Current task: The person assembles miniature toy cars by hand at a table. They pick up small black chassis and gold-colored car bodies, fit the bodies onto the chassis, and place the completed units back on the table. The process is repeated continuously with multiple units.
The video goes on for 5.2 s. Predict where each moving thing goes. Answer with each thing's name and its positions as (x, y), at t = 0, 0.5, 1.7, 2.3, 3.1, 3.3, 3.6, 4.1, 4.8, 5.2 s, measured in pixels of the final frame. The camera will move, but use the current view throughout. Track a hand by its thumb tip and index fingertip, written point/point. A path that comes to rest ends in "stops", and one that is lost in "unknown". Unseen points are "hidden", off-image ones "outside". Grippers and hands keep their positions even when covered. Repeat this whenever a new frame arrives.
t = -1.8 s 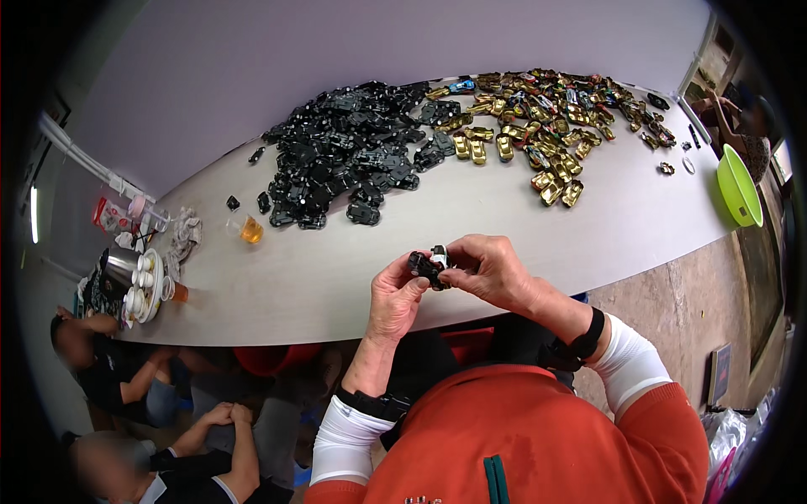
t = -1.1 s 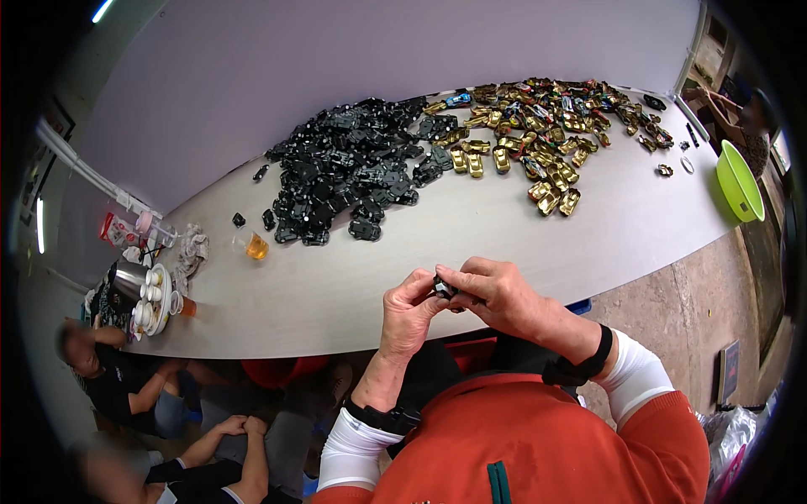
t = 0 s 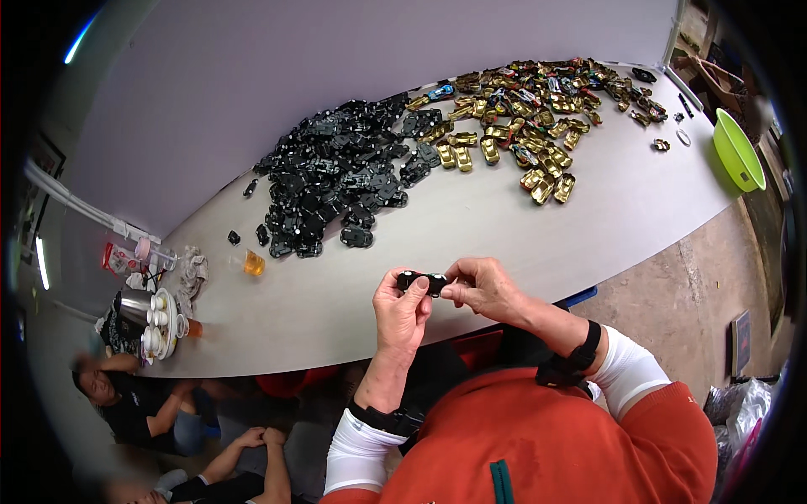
black car chassis: (421, 283) (420, 286) (434, 299) (435, 297) (438, 300) (438, 300) (438, 301) (462, 350) hidden hidden
white and gold car body: (430, 277) (428, 281) (443, 293) hidden hidden hidden hidden hidden hidden hidden
red, yellow and gold car body: (463, 159) (463, 159) (463, 159) (463, 159) (463, 159) (463, 159) (463, 159) (463, 159) (473, 187) (461, 232)
left hand: (421, 274)/(413, 276) (421, 277)/(414, 279) (436, 292)/(437, 289) (449, 297)/(449, 293) (445, 300)/(447, 296) (445, 299)/(447, 297) (446, 299)/(449, 296) (469, 336)/(470, 339) (368, 283)/(363, 272) (368, 247)/(356, 243)
right hand: (450, 285)/(454, 285) (454, 286)/(444, 285) (454, 279)/(446, 282) (449, 289)/(453, 290) (459, 295)/(451, 296) (458, 295)/(451, 297) (457, 294)/(452, 294) (505, 247)/(505, 247) (478, 188)/(479, 188) (470, 213)/(469, 214)

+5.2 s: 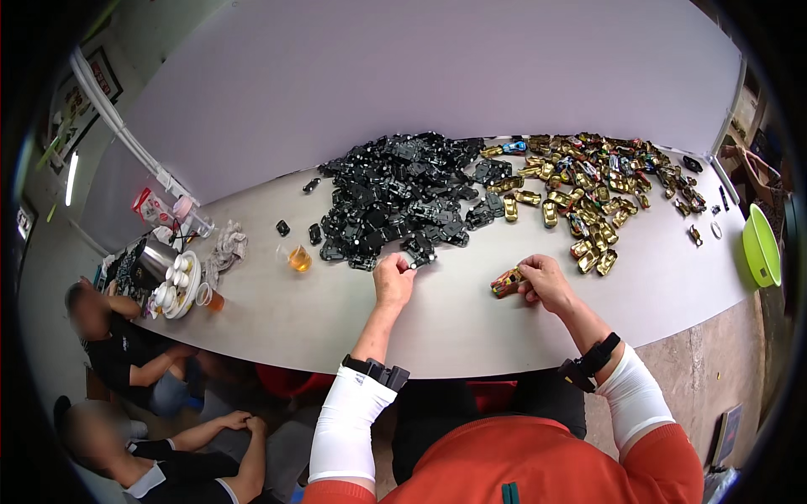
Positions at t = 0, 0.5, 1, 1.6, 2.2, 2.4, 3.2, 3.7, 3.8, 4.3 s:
black car chassis: (411, 260) (474, 302) (457, 315) (461, 337) (475, 324) (478, 326) (483, 338) (465, 332) (462, 330) (472, 319)
red, yellow and gold car body: (508, 282) (515, 274) (515, 274) (508, 278) (502, 318) (497, 319) (487, 337) (475, 335) (471, 330) hidden
small dark-handled tool: hidden hidden hidden hidden (519, 320) (516, 323) hidden hidden hidden (500, 321)
left hand: (417, 275)/(406, 268) (456, 311)/(455, 309) (452, 321)/(449, 305) (447, 337)/(462, 316) (464, 325)/(468, 303) (468, 328)/(471, 304) (485, 348)/(484, 321) (452, 313)/(455, 316) (450, 311)/(454, 314) (467, 305)/(457, 310)
right hand: (520, 267)/(517, 268) (494, 291)/(490, 296) (470, 321)/(468, 314) (514, 283)/(517, 276) (498, 330)/(499, 320) (494, 334)/(497, 321) (493, 353)/(486, 321) (493, 329)/(498, 314) (492, 334)/(491, 328) (483, 324)/(485, 325)

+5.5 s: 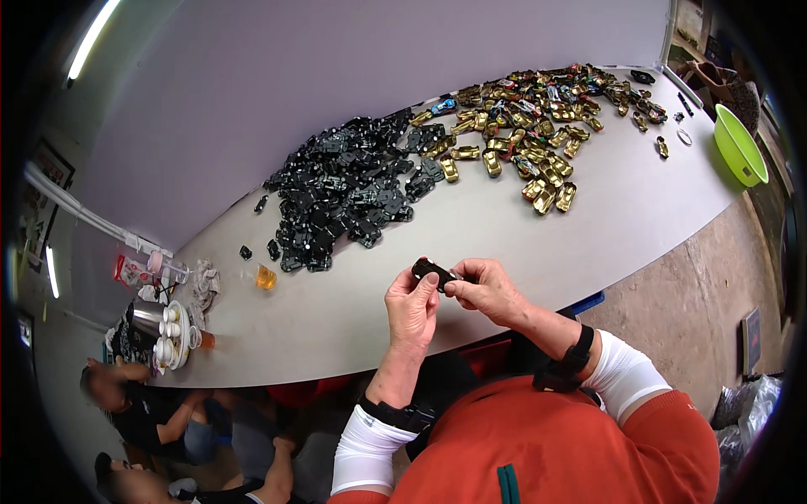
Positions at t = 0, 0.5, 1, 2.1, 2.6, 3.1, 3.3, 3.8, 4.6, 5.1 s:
black car chassis: (434, 275) (446, 303) (444, 304) hidden hidden hidden hidden hidden hidden hidden
black car chassis: (417, 188) (417, 188) (417, 188) (417, 188) (380, 232) (398, 279) (406, 290) (434, 289) (404, 309) (412, 308)
green, red and gold car body: (449, 169) (449, 169) (449, 169) (449, 169) (449, 169) (449, 169) (451, 170) (464, 241) (444, 292) (442, 293)
left hand: (434, 275)/(428, 267) (453, 303)/(456, 292) (448, 301)/(453, 295) (464, 385)/(464, 371) (397, 295)/(402, 288) (393, 282)/(396, 273) (402, 291)/(403, 283) (427, 287)/(427, 277) (405, 307)/(408, 284) (415, 306)/(414, 282)
right hand: (448, 290)/(448, 289) (455, 293)/(459, 292) (464, 294)/(460, 297) (441, 196)/(443, 188) (399, 239)/(406, 238) (452, 207)/(454, 200) (458, 180)/(461, 175) (479, 230)/(482, 233) (451, 298)/(451, 282) (449, 304)/(451, 286)

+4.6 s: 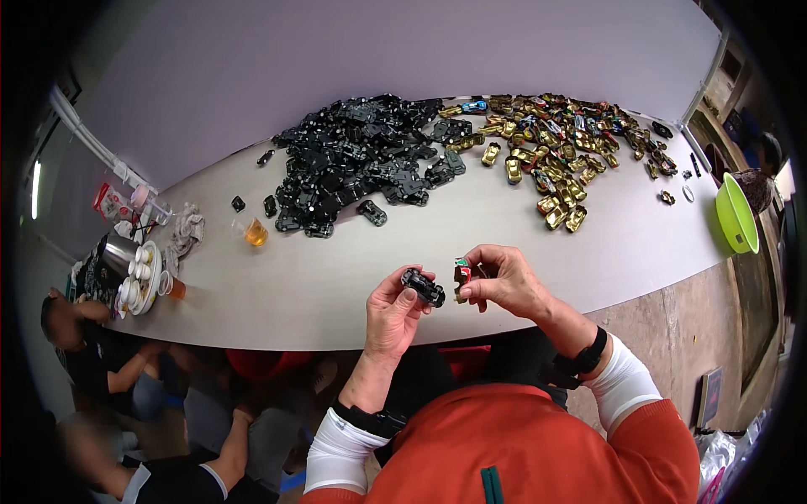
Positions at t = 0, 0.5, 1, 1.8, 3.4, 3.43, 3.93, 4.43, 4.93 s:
black car chassis: (424, 287) (433, 288) (440, 289) (449, 296) (435, 281) (435, 281) (439, 304) (448, 301) (449, 297)
small dark-handled tool: (480, 271) (483, 275) (480, 280) (480, 290) (455, 284) (455, 285) (457, 288) (459, 292) (461, 295)
left hand: (412, 289)/(417, 266) (424, 288)/(424, 265) (435, 292)/(433, 267) (457, 296)/(454, 275) (436, 278)/(425, 275) (437, 278)/(425, 276) (445, 305)/(447, 294) (455, 308)/(456, 305) (451, 304)/(454, 298)
right hand: (461, 287)/(463, 273) (458, 293)/(462, 276) (457, 297)/(461, 278) (460, 307)/(461, 284) (455, 289)/(456, 285) (454, 288)/(456, 285) (467, 275)/(464, 285) (456, 289)/(454, 284) (463, 300)/(461, 297)

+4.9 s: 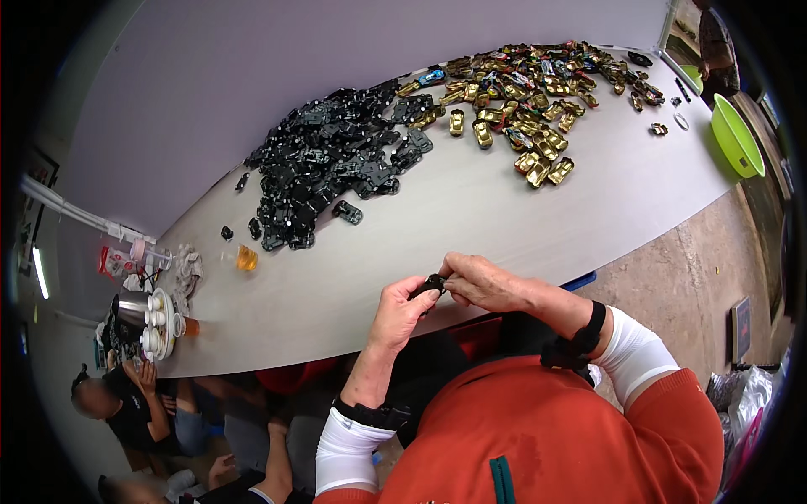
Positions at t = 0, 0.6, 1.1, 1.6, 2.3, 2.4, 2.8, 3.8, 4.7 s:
black car chassis: (427, 289) (463, 350) hidden hidden hidden hidden hidden hidden hidden
white, green and gold car body: hidden hidden hidden hidden (468, 224) (471, 225) (500, 225) stops
gold car body: hidden hidden hidden hidden (463, 189) (465, 188) (483, 180) stops
gold car body: hidden hidden hidden hidden (461, 211) (464, 211) (483, 215) stops
bunch of black car chassis: hidden (282, 226) (282, 226) (299, 223) (378, 232) (378, 233) (372, 242) stops
left hand: (438, 291)/(442, 284) (469, 349)/(472, 348) (419, 326)/(423, 308) (327, 199)/(292, 184) (391, 237)/(359, 205) (395, 239)/(365, 207) (375, 266)/(326, 239) (359, 267)/(318, 246) (361, 282)/(324, 263)
right hand: (449, 284)/(448, 281) (501, 213)/(498, 215) (542, 164)/(556, 135) (511, 171)/(517, 134) (480, 212)/(481, 174) (481, 212)/(481, 174) (515, 205)/(516, 184) (491, 196)/(493, 189) (502, 213)/(502, 210)

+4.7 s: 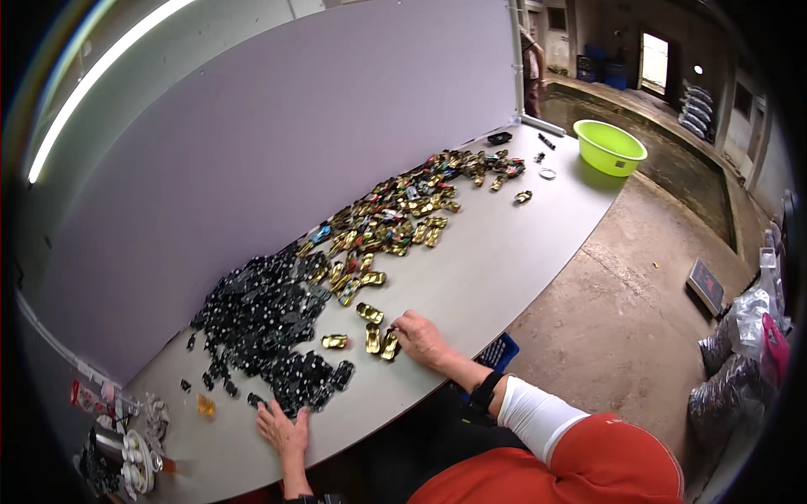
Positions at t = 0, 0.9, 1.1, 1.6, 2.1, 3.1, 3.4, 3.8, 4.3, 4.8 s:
black car chassis: (342, 374) (342, 374) (342, 374) (340, 375) (343, 394) (366, 393) (371, 390) (359, 398) (331, 387) (343, 387)
white, green and gold car body: (391, 344) (391, 344) (391, 344) (391, 344) (391, 344) (384, 346) (365, 364) (359, 367) (358, 376) (356, 380)
left hand: (304, 413)/(270, 402) (307, 409)/(273, 400) (295, 414)/(274, 409) (350, 408)/(333, 397) (345, 402)/(337, 385) (361, 394)/(370, 377) (372, 391)/(371, 375) (348, 396)/(363, 381) (327, 393)/(327, 374) (351, 395)/(340, 375)
right hand: (397, 331)/(397, 329) (410, 326)/(403, 316) (400, 336)/(394, 328) (359, 380)/(348, 366) (358, 404)/(348, 384) (380, 335)/(380, 334) (372, 348)/(374, 343) (366, 370)/(362, 370) (366, 384)/(361, 372) (365, 392)/(359, 377)

